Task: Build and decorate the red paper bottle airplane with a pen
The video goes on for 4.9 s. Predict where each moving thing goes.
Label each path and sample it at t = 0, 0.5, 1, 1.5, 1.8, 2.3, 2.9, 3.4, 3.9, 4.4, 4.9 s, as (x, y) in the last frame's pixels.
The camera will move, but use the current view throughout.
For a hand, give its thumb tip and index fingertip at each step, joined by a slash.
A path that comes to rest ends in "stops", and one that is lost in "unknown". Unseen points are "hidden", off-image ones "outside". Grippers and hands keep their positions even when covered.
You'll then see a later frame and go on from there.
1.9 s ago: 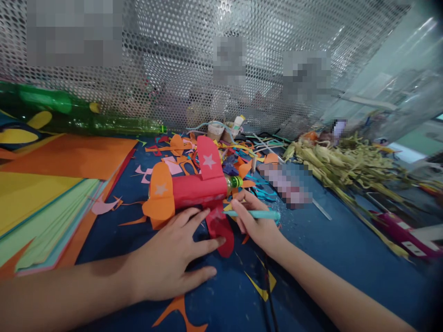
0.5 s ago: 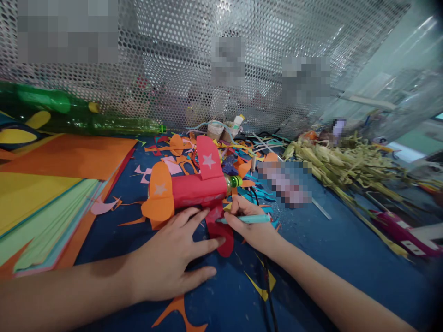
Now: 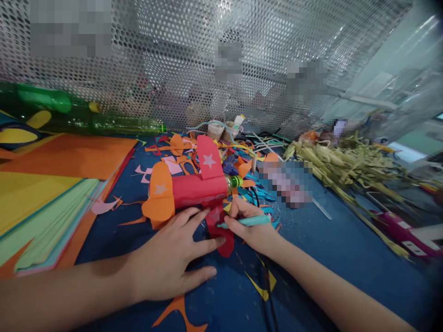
light blue pen: (248, 222) (249, 219) (248, 219) (252, 215) stops
right hand: (226, 217)/(238, 222) (227, 214)/(238, 220) (227, 214)/(238, 218) (232, 210)/(244, 216) stops

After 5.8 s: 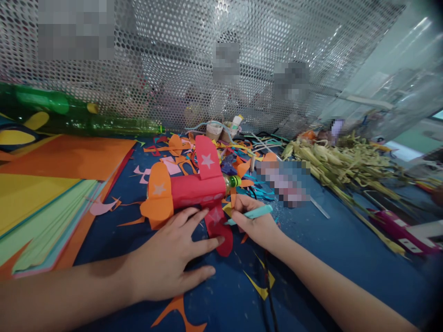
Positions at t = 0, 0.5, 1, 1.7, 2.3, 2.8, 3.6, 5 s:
right hand: (231, 212)/(242, 216) (233, 211)/(242, 214) (238, 196)/(242, 204) (229, 203)/(238, 210) stops

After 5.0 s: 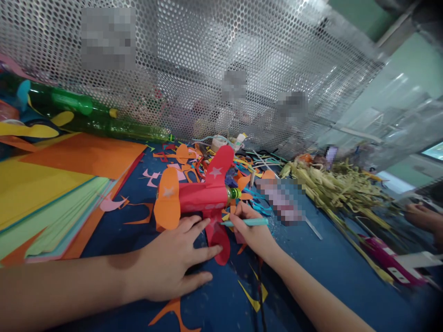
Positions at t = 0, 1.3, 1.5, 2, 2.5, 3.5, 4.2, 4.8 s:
light blue pen: (248, 222) (246, 225) (247, 226) (246, 226) (248, 225) (268, 225) (252, 230) (282, 265)
right hand: (229, 214)/(237, 221) (227, 217)/(237, 224) (225, 218)/(236, 224) (226, 219)/(236, 225) (227, 218)/(238, 224) (250, 209)/(250, 216) (233, 214)/(232, 215) (261, 240)/(261, 247)

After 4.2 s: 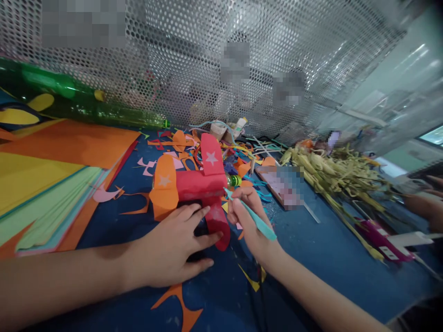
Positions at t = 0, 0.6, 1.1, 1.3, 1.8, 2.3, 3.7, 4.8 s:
light blue pen: (253, 217) (283, 249) (249, 201) (248, 204) (245, 203) stops
right hand: (233, 201)/(233, 202) (261, 226)/(261, 232) (230, 190)/(230, 202) (227, 192)/(230, 203) (222, 198)/(232, 205) stops

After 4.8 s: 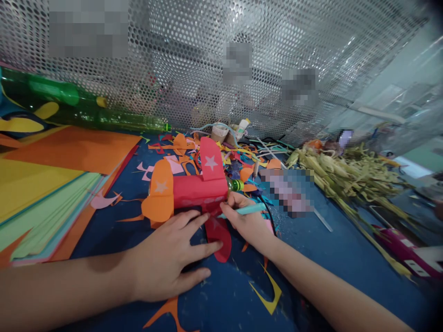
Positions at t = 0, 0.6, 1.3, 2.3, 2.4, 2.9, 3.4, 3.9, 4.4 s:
light blue pen: (244, 211) (246, 211) (244, 212) (247, 220) (247, 220) (249, 217) (222, 220) stops
red paper bottle airplane: (200, 191) (200, 191) (200, 191) (195, 191) (194, 190) (187, 190) (179, 191) stops
left hand: (206, 272)/(222, 246) (206, 271)/(223, 245) (206, 272)/(223, 245) (205, 280)/(213, 234) (205, 276)/(210, 234) (203, 268)/(207, 236) (181, 289)/(194, 238) (181, 288)/(194, 239) (181, 285)/(195, 241)
right hand: (222, 205)/(234, 212) (225, 206)/(236, 212) (219, 207)/(232, 214) (225, 205)/(226, 213) (226, 204)/(223, 214) (235, 199)/(222, 213) (196, 214)/(203, 218) (199, 210)/(211, 217) (196, 213)/(209, 221)

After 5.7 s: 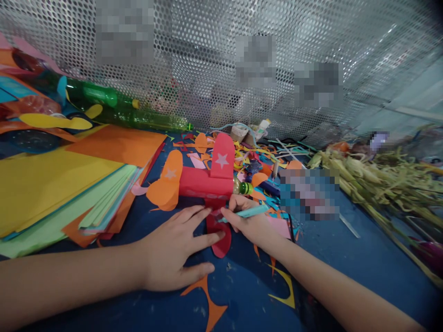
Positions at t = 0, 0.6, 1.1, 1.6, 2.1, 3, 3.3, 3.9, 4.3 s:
right hand: (221, 209)/(233, 217) (221, 208)/(232, 215) (221, 206)/(232, 212) (220, 207)/(231, 214) (221, 207)/(231, 214) (230, 197)/(235, 210) (229, 198)/(233, 211) (221, 206)/(231, 212) (222, 207)/(232, 213)

